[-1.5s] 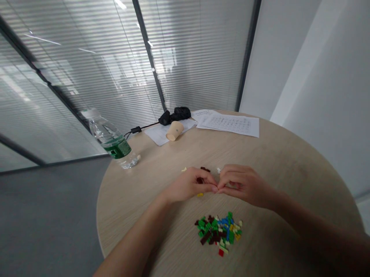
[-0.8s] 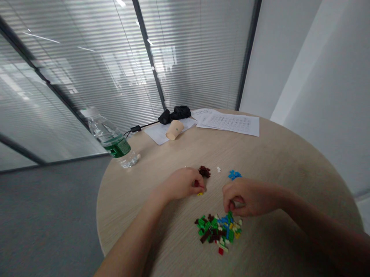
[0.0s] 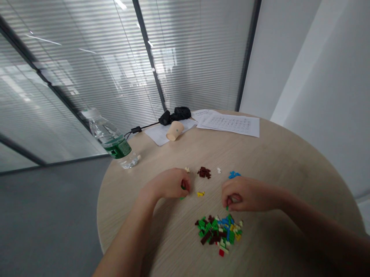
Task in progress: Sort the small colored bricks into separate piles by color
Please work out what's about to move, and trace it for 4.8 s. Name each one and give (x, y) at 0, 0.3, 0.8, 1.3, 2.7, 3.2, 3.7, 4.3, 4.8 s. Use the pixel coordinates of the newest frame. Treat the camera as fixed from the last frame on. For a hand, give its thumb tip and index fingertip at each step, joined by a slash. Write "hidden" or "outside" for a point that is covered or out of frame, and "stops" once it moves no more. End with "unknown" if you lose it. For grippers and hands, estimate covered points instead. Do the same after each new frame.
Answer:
small green brick: (227, 208) (219, 192) (197, 189) (179, 186) hidden hidden hidden hidden hidden
small blue brick: hidden hidden hidden hidden hidden (227, 217) (227, 217) (228, 217) (228, 178)
left hand: (185, 192)/(189, 194) (207, 183)/(204, 188) (198, 184)/(200, 186) (181, 192)/(182, 191) (221, 192)/(214, 195) (181, 186)/(176, 192) (184, 188)/(172, 198) (192, 171)/(186, 177) (190, 194)/(190, 196)
right hand: (229, 208)/(227, 211) (221, 194)/(221, 194) (221, 183)/(219, 184) (220, 187)/(220, 190) (219, 189)/(219, 192) (220, 186)/(219, 189) (220, 190)/(220, 194) (230, 217)/(226, 218) (232, 178)/(231, 181)

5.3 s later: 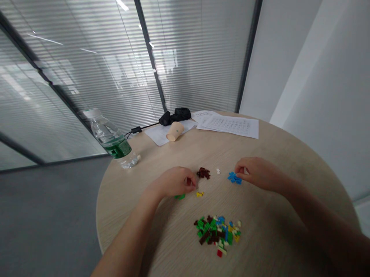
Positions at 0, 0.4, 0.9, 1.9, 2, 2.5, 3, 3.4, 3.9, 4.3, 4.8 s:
small cream brick: hidden hidden hidden (215, 217) (215, 217) (215, 217) (214, 216) (215, 187) (215, 181) (209, 172) (186, 170)
left hand: (192, 188)/(196, 189) (197, 194)/(198, 193) (204, 193)/(203, 194) (182, 167)/(181, 171) (182, 169)/(180, 173) (183, 173)/(179, 176) (190, 172)/(192, 171) (189, 170)/(190, 171) (218, 184)/(213, 181) (207, 173)/(206, 174) (183, 170)/(183, 170)
right hand: (237, 173)/(238, 176) (236, 170)/(232, 173) (244, 226)/(237, 225) (218, 180)/(216, 182) (218, 183)/(216, 185) (215, 215)/(214, 217) (215, 214)/(215, 217) (217, 185)/(217, 188) (214, 181)/(216, 185) (215, 179)/(212, 182) (223, 217)/(220, 220)

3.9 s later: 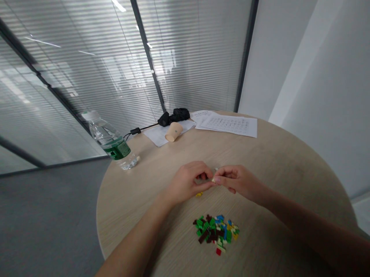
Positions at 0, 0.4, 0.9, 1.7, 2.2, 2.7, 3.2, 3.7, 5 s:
small cream brick: (213, 180) (207, 171) (185, 170) hidden hidden hidden hidden hidden hidden
small blue brick: hidden (220, 217) (219, 218) (224, 177) (231, 174) hidden hidden hidden hidden
left hand: (216, 183)/(211, 181) (205, 173)/(204, 174) (182, 170)/(182, 170) (194, 172)/(195, 173) (200, 184)/(203, 185) (202, 192)/(204, 192) (202, 185)/(205, 188) (201, 205)/(205, 207) (198, 214)/(205, 217)
right hand: (213, 180)/(214, 185) (214, 179)/(211, 181) (222, 216)/(219, 219) (228, 179)/(227, 181) (235, 172)/(235, 175) (233, 174)/(233, 177) (215, 216)/(215, 218) (216, 214)/(217, 220) (214, 184)/(215, 187)

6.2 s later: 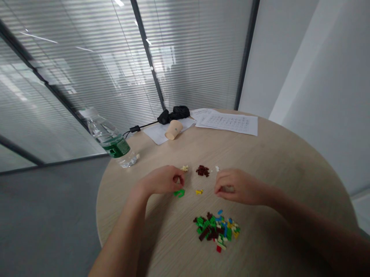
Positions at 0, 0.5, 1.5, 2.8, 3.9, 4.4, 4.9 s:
left hand: (179, 187)/(182, 189) (179, 182)/(181, 183) (190, 171)/(189, 174) (195, 186)/(201, 186) (203, 181)/(205, 184) (217, 185)/(212, 194) (178, 181)/(175, 187)
right hand: (217, 193)/(218, 197) (222, 210)/(221, 216) (214, 170)/(212, 172) (219, 205)/(218, 210) (224, 212)/(221, 216) (215, 182)/(214, 186) (213, 208)/(207, 214)

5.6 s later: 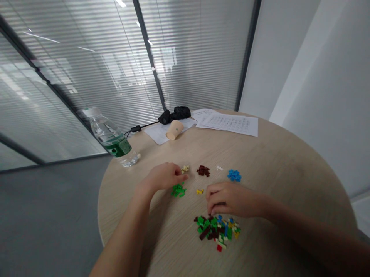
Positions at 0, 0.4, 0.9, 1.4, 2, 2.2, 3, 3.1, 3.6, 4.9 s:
small brown brick: (209, 215) (206, 190) (202, 169) hidden hidden hidden hidden hidden hidden hidden
small blue brick: hidden (220, 219) (220, 219) (220, 219) (220, 221) (219, 220) (233, 172) hidden hidden hidden
small brown brick: hidden hidden hidden hidden hidden (209, 216) (209, 216) (209, 216) (210, 216) (203, 168)
left hand: (188, 176)/(176, 183) (215, 176)/(213, 182) (201, 168)/(203, 168) (201, 170)/(202, 167) (199, 166)/(199, 166) (199, 166)/(199, 167) (202, 195)/(207, 195) (203, 206)/(208, 206) (206, 219)/(214, 221) (201, 171)/(200, 170)
right hand: (210, 211)/(210, 215) (215, 175)/(215, 177) (216, 205)/(214, 210) (223, 221)/(218, 222) (221, 223)/(219, 221) (219, 221)/(220, 221) (234, 171)/(235, 175) (230, 175)/(230, 177) (220, 191)/(221, 195) (221, 219)/(221, 221)

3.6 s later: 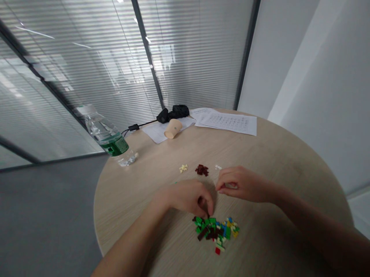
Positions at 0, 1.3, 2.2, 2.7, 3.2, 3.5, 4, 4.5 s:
small brown brick: (208, 215) (201, 167) hidden hidden hidden hidden hidden hidden
small green brick: hidden hidden (211, 191) (194, 189) (178, 187) hidden hidden hidden
left hand: (204, 218)/(212, 220) (200, 170)/(199, 169) (211, 185)/(208, 190) (184, 181)/(180, 186) (182, 183)/(172, 188) (193, 196)/(189, 199) (195, 222)/(200, 223) (197, 217)/(202, 223)
right hand: (219, 190)/(219, 194) (220, 218)/(219, 220) (215, 191)/(215, 192) (227, 209)/(225, 206) (232, 222)/(230, 222) (226, 196)/(228, 198) (232, 172)/(235, 176) (232, 169)/(234, 173)

